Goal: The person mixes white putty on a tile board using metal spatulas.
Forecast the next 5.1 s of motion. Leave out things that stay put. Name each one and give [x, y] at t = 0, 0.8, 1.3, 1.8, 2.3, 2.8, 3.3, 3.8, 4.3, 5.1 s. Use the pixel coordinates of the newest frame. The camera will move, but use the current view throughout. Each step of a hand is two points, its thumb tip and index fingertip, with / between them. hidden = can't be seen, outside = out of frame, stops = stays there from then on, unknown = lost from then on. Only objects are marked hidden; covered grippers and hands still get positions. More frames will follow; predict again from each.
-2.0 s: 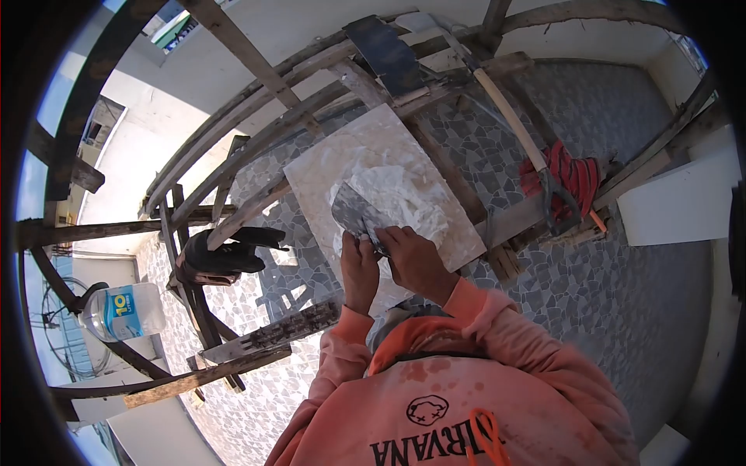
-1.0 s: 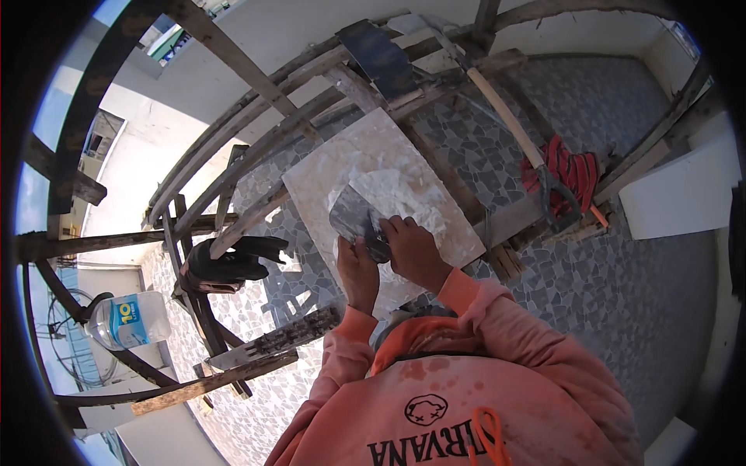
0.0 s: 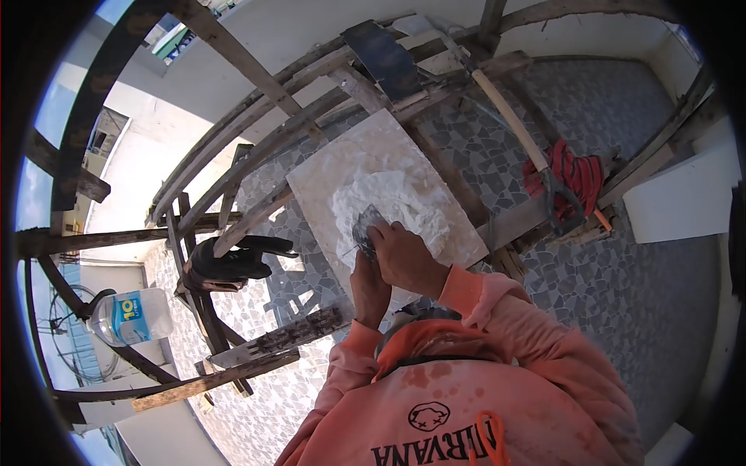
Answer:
light gray metal spatula: [361, 242] [373, 235] [364, 226] [344, 224] [354, 229] [362, 230] [361, 232] [363, 239] [367, 264] [357, 237]
dark putty-stained metal spatula: [371, 226] [417, 248] [409, 245] [402, 257] [389, 242] [393, 240] [376, 237] [371, 230] [423, 223] [440, 270]
left hand: [379, 256]/[377, 253] [353, 261]/[377, 241] [336, 257]/[312, 235] [340, 236]/[354, 240] [355, 242]/[365, 251] [363, 242]/[367, 257] [368, 250]/[368, 262] [385, 256]/[380, 265] [349, 261]/[354, 252] [347, 221]/[356, 226]
right hand: [379, 255]/[378, 235] [419, 229]/[411, 236] [412, 229]/[409, 226] [414, 274]/[402, 246] [404, 258]/[397, 233] [406, 269]/[398, 241] [389, 268]/[386, 242] [387, 257]/[379, 233] [420, 203]/[415, 207] [432, 257]/[434, 255]

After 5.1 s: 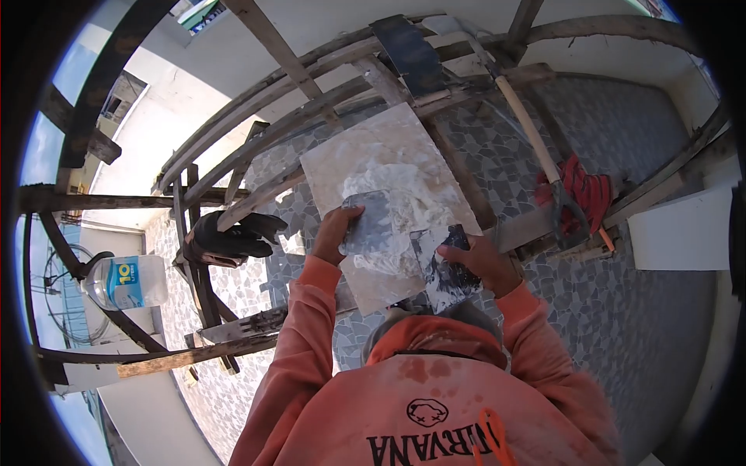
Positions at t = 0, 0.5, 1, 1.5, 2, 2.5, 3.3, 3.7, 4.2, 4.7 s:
light gray metal spatula: [366, 224] [358, 244] [358, 255] [367, 254] [362, 230] [345, 232] [361, 215] [361, 223] [356, 223] [348, 226]
dark putty-stained metal spatula: [445, 266] [397, 223] [394, 221] [418, 238] [433, 240] [404, 219] [442, 221] [417, 215] [416, 213] [403, 237]
left hand: [358, 207]/[366, 213] [351, 225]/[352, 228] [351, 235]/[351, 235] [372, 231]/[379, 232] [357, 209]/[359, 216] [344, 213]/[339, 202] [370, 204]/[364, 196] [364, 202]/[354, 199] [352, 203]/[345, 194] [347, 206]/[349, 218]
right hand: [439, 252]/[441, 250] [415, 236]/[410, 225] [409, 237]/[407, 224] [416, 218]/[411, 227] [429, 252]/[432, 242] [420, 229]/[418, 219] [439, 230]/[440, 224] [415, 223]/[419, 217] [412, 225]/[418, 218] [400, 237]/[406, 239]

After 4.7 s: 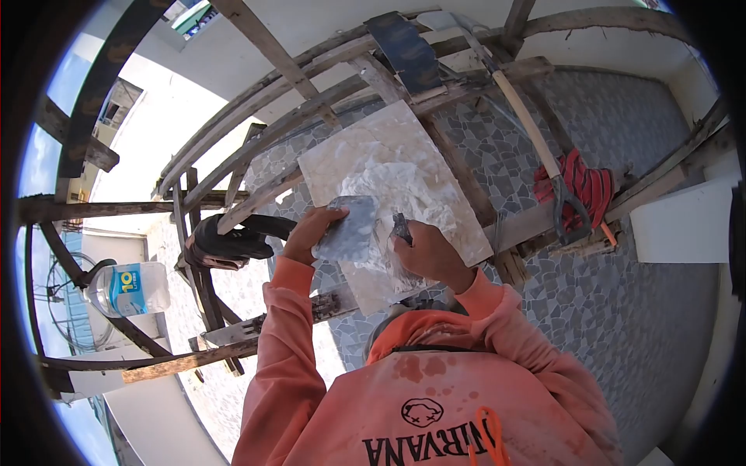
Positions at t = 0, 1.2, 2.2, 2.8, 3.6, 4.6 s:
light gray metal spatula: [346, 228] [355, 219] [361, 232] [365, 290] [378, 324] [378, 325]
dark putty-stained metal spatula: [401, 238] [412, 227] [438, 200] [370, 263] [348, 307] [360, 307]
left hand: [344, 208]/[347, 220] [357, 218]/[355, 207] [350, 251]/[356, 236] [387, 323]/[375, 299] [351, 325]/[364, 334] [363, 318]/[370, 323]
right hand: [398, 239]/[405, 240] [426, 238]/[423, 227] [442, 209]/[439, 201] [374, 279]/[376, 267] [370, 342]/[367, 340] [391, 338]/[383, 323]

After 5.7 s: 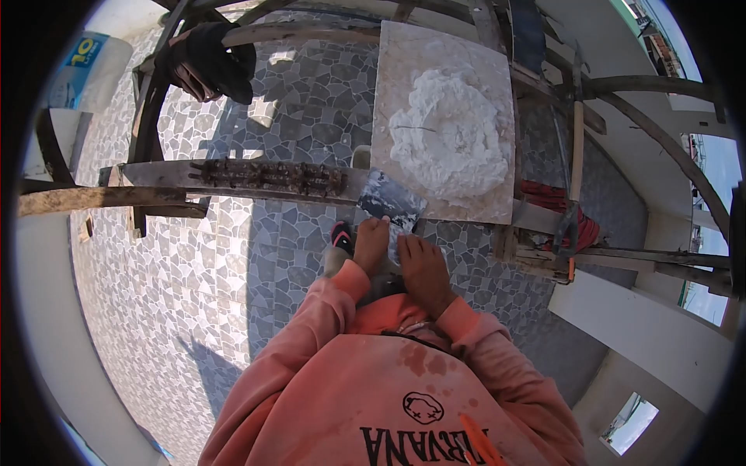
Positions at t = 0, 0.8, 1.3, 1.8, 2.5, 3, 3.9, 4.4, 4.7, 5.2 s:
light gray metal spatula: [395, 243] [404, 224] [406, 222] [412, 212] [390, 205] [391, 191] [402, 199] [445, 217] [429, 217] [421, 220]
left hand: [387, 217]/[386, 235] [393, 212]/[395, 222] [391, 218]/[393, 226] [380, 202]/[382, 207] [393, 226]/[394, 220] [394, 226]/[394, 220] [385, 226]/[389, 226] [382, 241]/[398, 222] [376, 238]/[382, 221] [379, 219]/[382, 228]
right hand: [406, 258]/[404, 237] [414, 238]/[413, 219] [415, 233]/[416, 219] [418, 231]/[419, 217] [396, 227]/[396, 213] [391, 223]/[393, 205] [405, 216]/[410, 201] [448, 220]/[450, 209] [431, 224]/[431, 215] [418, 227]/[417, 215]

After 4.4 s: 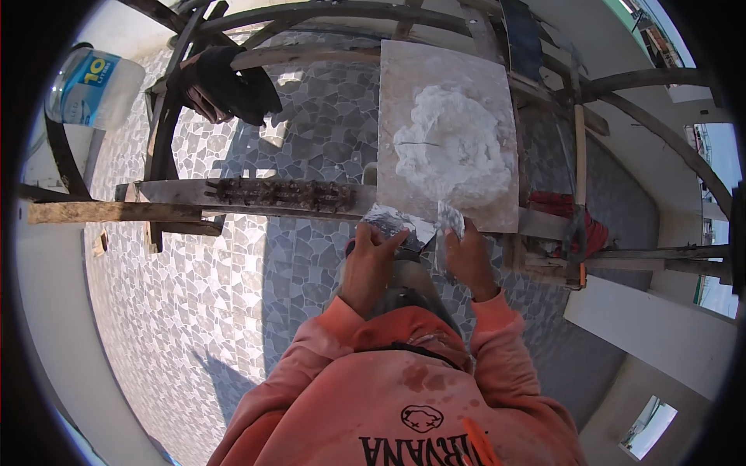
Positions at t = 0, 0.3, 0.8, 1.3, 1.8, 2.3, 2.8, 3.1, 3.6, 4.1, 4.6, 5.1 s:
light gray metal spatula: [449, 227] [434, 228] [427, 232] [402, 246] [398, 238] [405, 237] [405, 227] [416, 212] [416, 221] [414, 230] [421, 223] [411, 222]
dark putty-stained metal spatula: [399, 228] [389, 226] [389, 220] [390, 212] [385, 211] [393, 205] [396, 206] [393, 201] [393, 198] [394, 202] stops
left hand: [389, 252]/[404, 233] [384, 250]/[389, 234] [387, 232]/[390, 241] [394, 234]/[401, 237] [395, 249]/[396, 232] [395, 244]/[398, 232] [399, 231]/[395, 242] [399, 221]/[401, 234] [397, 217]/[402, 229] [398, 221]/[404, 231] [399, 219]/[405, 228] [401, 224]/[397, 232]
right hand: [452, 230]/[453, 219] [436, 235]/[436, 226] [425, 239]/[423, 227] [411, 260]/[411, 244] [406, 249]/[408, 236] [416, 253]/[410, 238] [415, 248]/[412, 234] [423, 228]/[424, 215] [422, 236]/[422, 225] [422, 249]/[423, 236] [433, 237]/[431, 226] [417, 239]/[420, 228]

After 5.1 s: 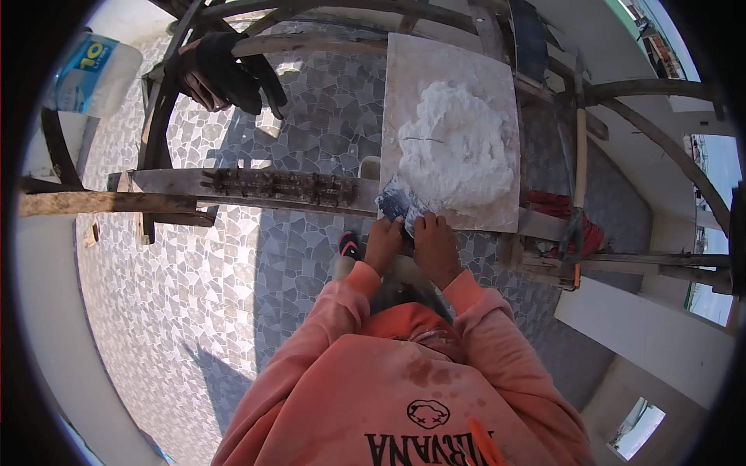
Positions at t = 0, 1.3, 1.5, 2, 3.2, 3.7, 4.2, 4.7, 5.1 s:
light gray metal spatula: [414, 219] [421, 217] [401, 227] [406, 214] [412, 207] [418, 206] [479, 227] [490, 188] [420, 133]
dark putty-stained metal spatula: [396, 200] [398, 204] [403, 206] [399, 207] [402, 219] [406, 219] [407, 224] [444, 161] [449, 180]
left hand: [403, 220]/[399, 229] [397, 216]/[403, 224] [398, 221]/[401, 228] [401, 229]/[401, 236] [403, 234]/[400, 241] [402, 232]/[397, 235] [398, 232]/[400, 198] [459, 256]/[467, 223] [409, 161]/[404, 175]
right hand: [419, 236]/[422, 225] [429, 235]/[430, 222] [413, 241]/[414, 228] [413, 227]/[417, 216] [409, 234]/[415, 218] [423, 224]/[428, 211] [479, 229]/[486, 221] [446, 201]/[466, 188] [424, 209]/[447, 191]

